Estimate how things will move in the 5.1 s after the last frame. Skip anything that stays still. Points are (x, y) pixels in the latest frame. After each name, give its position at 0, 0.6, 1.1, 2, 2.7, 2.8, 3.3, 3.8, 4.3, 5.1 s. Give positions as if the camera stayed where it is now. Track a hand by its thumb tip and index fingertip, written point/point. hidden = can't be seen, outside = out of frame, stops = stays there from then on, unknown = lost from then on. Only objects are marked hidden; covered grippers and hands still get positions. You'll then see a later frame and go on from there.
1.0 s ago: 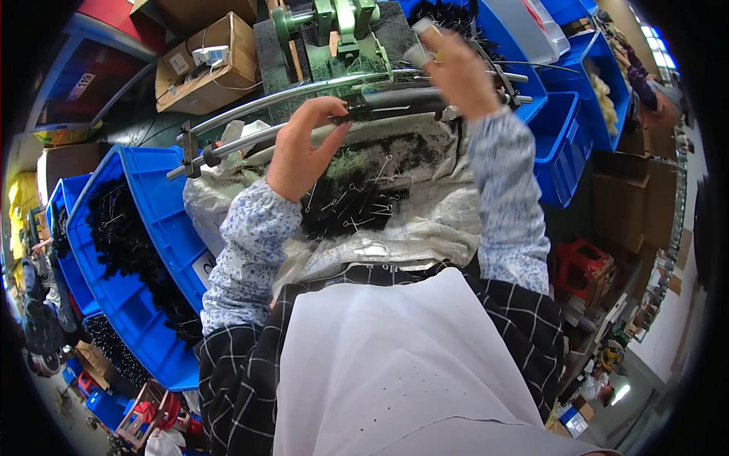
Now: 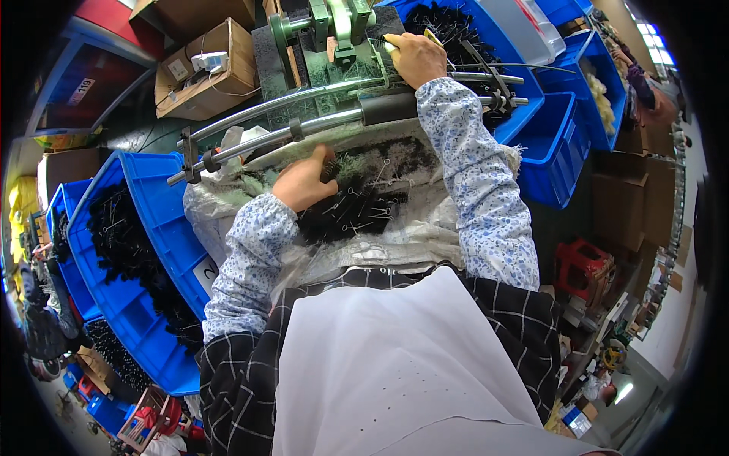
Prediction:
small whitish gripping pad: (391, 47) (397, 51) (389, 51) (384, 72) (382, 40) (383, 42) (368, 53) (406, 41) (382, 100) (387, 44)
black bristle brush on wire stem: (329, 171) (308, 146) (295, 140) (363, 65) (361, 38) (361, 36) (349, 46) (384, 36) hidden hidden
black bristle brush on wire stem: hidden hidden hidden hidden (296, 210) (285, 199) (263, 172) (276, 155) (352, 119) (366, 44)
left hand: (332, 183)/(329, 156) (314, 157)/(307, 137) (304, 150)/(296, 131) (312, 163)/(299, 144) (302, 211)/(293, 192) (295, 203)/(286, 186) (280, 175)/(269, 160) (283, 165)/(277, 143) (345, 136)/(343, 110) (320, 212)/(315, 190)
right hand: (392, 45)/(387, 35) (394, 51)/(396, 33) (387, 49)/(389, 37) (385, 78)/(379, 65) (386, 41)/(378, 33) (384, 42)/(380, 30) (366, 50)/(370, 43) (406, 38)/(409, 32) (392, 101)/(384, 75) (388, 44)/(380, 35)

